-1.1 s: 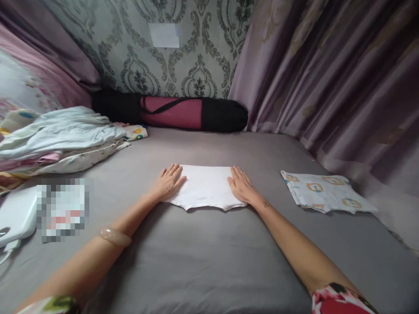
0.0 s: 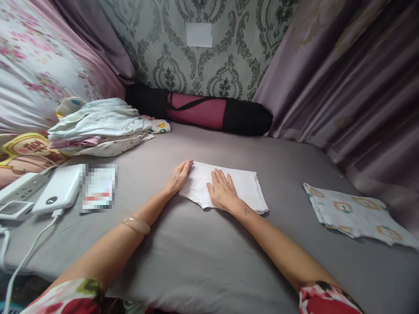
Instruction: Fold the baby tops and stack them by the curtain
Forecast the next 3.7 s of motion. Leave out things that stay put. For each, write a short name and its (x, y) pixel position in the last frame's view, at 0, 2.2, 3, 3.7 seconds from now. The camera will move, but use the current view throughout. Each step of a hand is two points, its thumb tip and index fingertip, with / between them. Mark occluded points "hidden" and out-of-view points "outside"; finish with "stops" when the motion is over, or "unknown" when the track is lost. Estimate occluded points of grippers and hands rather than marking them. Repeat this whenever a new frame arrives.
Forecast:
folded plain white baby top: (221, 188) (305, 198) (378, 212) (363, 213)
left hand: (190, 162)/(195, 162) (270, 167)/(256, 160) (337, 200)/(334, 189) (322, 205)/(321, 197)
right hand: (207, 183)/(211, 171) (322, 204)/(319, 204) outside (416, 228)/(408, 226)

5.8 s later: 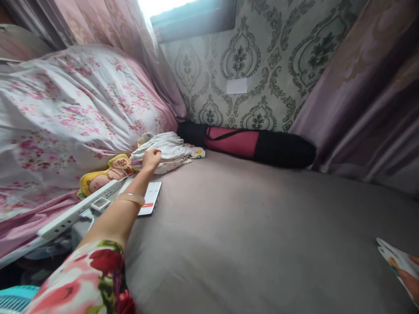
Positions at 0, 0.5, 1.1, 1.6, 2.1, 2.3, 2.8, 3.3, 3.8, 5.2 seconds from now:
white baby top with bear print: (165, 147) (163, 146) (172, 144) (211, 154) (246, 173) (248, 173) (271, 194) (273, 216) (270, 217) (259, 194)
left hand: (160, 155)/(162, 153) (153, 154)/(150, 154) (163, 135)/(162, 136) (209, 106)/(208, 108) (256, 131)/(261, 115) (258, 130)/(262, 118) (253, 150)/(248, 153) (246, 166)/(248, 173) (252, 187)/(251, 183) (222, 152)/(224, 154)

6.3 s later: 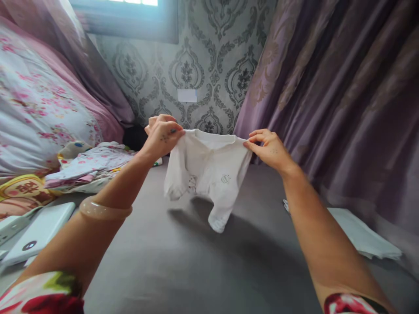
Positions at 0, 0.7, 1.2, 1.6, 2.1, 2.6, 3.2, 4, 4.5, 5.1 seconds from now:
white baby top with bear print: (208, 171) (213, 177) (211, 177) (220, 166) (222, 172) (212, 245) (201, 241) (202, 215) (201, 214) (201, 210)
left hand: (185, 131)/(183, 132) (191, 149)/(188, 153) (192, 145)/(190, 149) (199, 133)/(196, 137) (182, 131)/(185, 127) (159, 160)/(163, 158) (188, 189)/(185, 192) (192, 175)/(190, 177) (198, 174)/(195, 176) (206, 176)/(206, 173)
right hand: (242, 141)/(244, 144) (248, 165)/(247, 167) (253, 160)/(249, 163) (246, 138)/(247, 143) (255, 145)/(251, 144) (260, 180)/(256, 183) (228, 197)/(230, 199) (222, 181)/(222, 181) (218, 178)/(218, 179) (229, 173)/(227, 183)

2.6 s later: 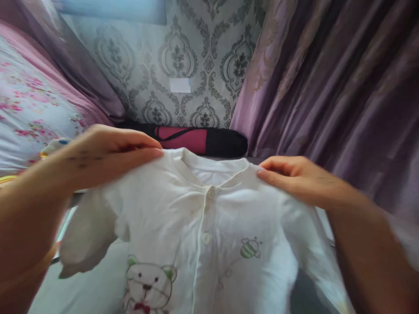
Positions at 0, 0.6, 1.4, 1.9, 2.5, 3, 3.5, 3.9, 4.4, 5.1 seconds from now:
white baby top with bear print: (206, 249) (199, 238) (199, 210) (198, 210) (199, 206) (200, 205) (201, 206) (204, 206) (203, 207) (198, 203)
left hand: (145, 158)/(152, 155) (184, 185)/(182, 188) (188, 171)/(186, 173) (195, 169)/(192, 171) (203, 171)/(203, 168) (224, 182)/(227, 180) (220, 179)/(225, 177) (225, 178)/(225, 178) (225, 176)/(224, 177) (242, 241)/(235, 235)
right hand: (258, 176)/(253, 179) (225, 192)/(227, 194) (219, 176)/(219, 176) (216, 173)/(216, 173) (226, 167)/(225, 178) (240, 191)/(247, 195) (264, 197)/(267, 199) (267, 190)/(266, 192) (268, 188)/(269, 189) (266, 185)/(264, 184)

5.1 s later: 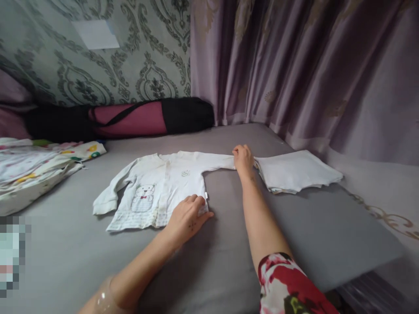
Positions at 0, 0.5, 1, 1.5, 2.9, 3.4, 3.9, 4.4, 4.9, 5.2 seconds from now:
white baby top with bear print: (165, 189) (164, 189) (164, 188) (163, 188) (166, 188) (174, 187) stops
left hand: (211, 215)/(204, 211) (205, 213)/(206, 215) (206, 214)/(208, 217) (208, 215)/(213, 217) (67, 181)/(70, 186) (73, 171)/(76, 171) (80, 167)/(81, 168) (80, 171)/(80, 174) (76, 172)/(77, 174) (77, 173)/(77, 176)
right hand: (235, 152)/(233, 152) (228, 165)/(222, 162) (239, 164)/(227, 163) (191, 166)/(190, 158) (144, 170)/(142, 162) (131, 171)/(139, 160) (126, 170)/(136, 160) (127, 163)/(137, 161) (137, 156)/(136, 158) (135, 158)/(137, 159)

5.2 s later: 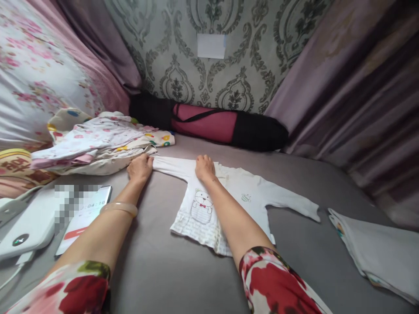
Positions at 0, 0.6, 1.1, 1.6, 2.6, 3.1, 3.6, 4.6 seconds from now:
left hand: (153, 157)/(149, 158) (156, 156)/(151, 151) (213, 164)/(212, 164) (212, 162)/(210, 161) (184, 206)/(177, 211) (187, 220)/(175, 226) (183, 223)/(173, 223) (181, 226)/(170, 229)
right hand: (199, 160)/(197, 160) (223, 162)/(221, 157) (242, 170)/(241, 169) (244, 169)/(243, 169) (270, 216)/(269, 224) (273, 241)/(274, 248) (273, 247)/(275, 249) (231, 255)/(223, 224)

